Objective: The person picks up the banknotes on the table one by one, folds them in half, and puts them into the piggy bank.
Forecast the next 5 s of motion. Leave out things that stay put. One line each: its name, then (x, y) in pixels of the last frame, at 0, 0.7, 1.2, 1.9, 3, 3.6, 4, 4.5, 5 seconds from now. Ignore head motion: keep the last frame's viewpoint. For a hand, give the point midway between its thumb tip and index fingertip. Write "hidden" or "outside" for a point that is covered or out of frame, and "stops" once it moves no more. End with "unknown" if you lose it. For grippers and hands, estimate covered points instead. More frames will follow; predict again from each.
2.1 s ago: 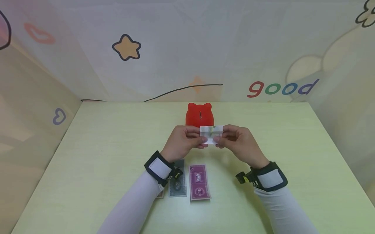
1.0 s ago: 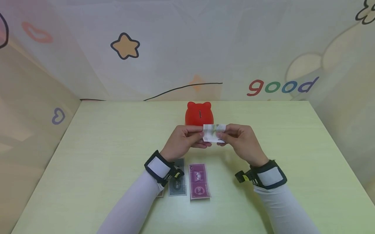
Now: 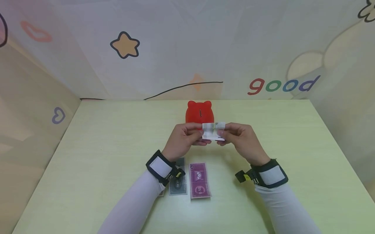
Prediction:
left hand: (208, 128) (208, 128) (209, 131) (210, 131) (211, 132) (210, 132) (212, 134) stops
right hand: (218, 130) (218, 131) (217, 131) (216, 131) (215, 131) (214, 133) (215, 134) (214, 134) (213, 137)

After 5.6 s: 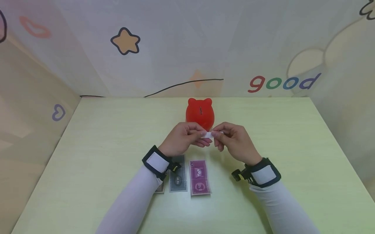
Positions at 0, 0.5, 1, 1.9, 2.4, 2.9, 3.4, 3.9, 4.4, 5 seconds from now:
pale green-white banknote: (210, 135) (212, 131) (224, 123) (224, 123) (224, 123) (225, 123) (223, 114) (209, 109) (203, 110) (204, 106)
left hand: (209, 134) (205, 130) (199, 109) (206, 110) stops
right hand: (212, 134) (216, 130) (227, 122) (227, 122) (228, 122) (228, 122) (225, 114) (211, 108) (206, 108) (202, 108)

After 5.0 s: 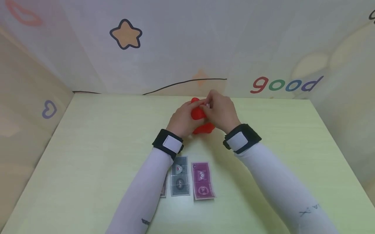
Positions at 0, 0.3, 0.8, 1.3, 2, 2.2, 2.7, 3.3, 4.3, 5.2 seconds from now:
left hand: (207, 111) (208, 111) (209, 111) (208, 112) (208, 112) (208, 112) (208, 111) (207, 108) (203, 160) (202, 165)
right hand: (205, 108) (204, 112) (206, 112) (206, 114) (214, 131) (212, 141) (209, 159) (205, 166) (205, 165) (205, 163)

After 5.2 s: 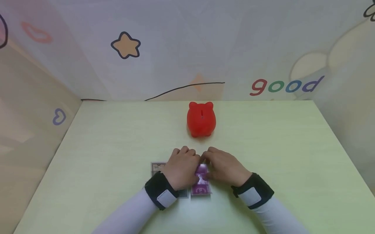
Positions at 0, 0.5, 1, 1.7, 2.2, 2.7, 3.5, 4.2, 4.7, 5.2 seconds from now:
purple banknote: (201, 179) (201, 179) (201, 179) (201, 179) (202, 179) (204, 183) (207, 171) (205, 158) (207, 152) (207, 141)
left hand: (201, 167) (201, 166) (201, 167) (200, 168) (201, 167) (204, 166) (209, 157) (208, 151) (207, 145) (205, 135)
right hand: (204, 165) (205, 166) (206, 166) (207, 166) (206, 166) (207, 165) (212, 156) (214, 145) (217, 141) (216, 136)

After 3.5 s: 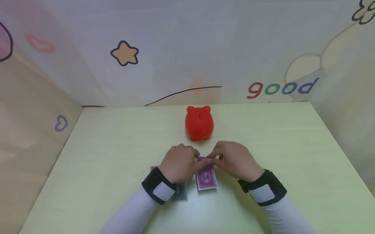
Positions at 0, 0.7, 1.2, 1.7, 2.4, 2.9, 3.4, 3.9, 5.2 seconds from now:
purple banknote: (206, 174) (203, 160) (205, 155) (205, 144) (207, 145) (206, 150) (206, 149) (206, 148) (206, 144)
left hand: (207, 159) (205, 154) (204, 148) (202, 138) (203, 141) (203, 143) (204, 143) (204, 140) (202, 139)
right hand: (210, 158) (212, 148) (214, 143) (214, 139) (213, 141) (213, 140) (211, 141) (213, 141) (214, 138)

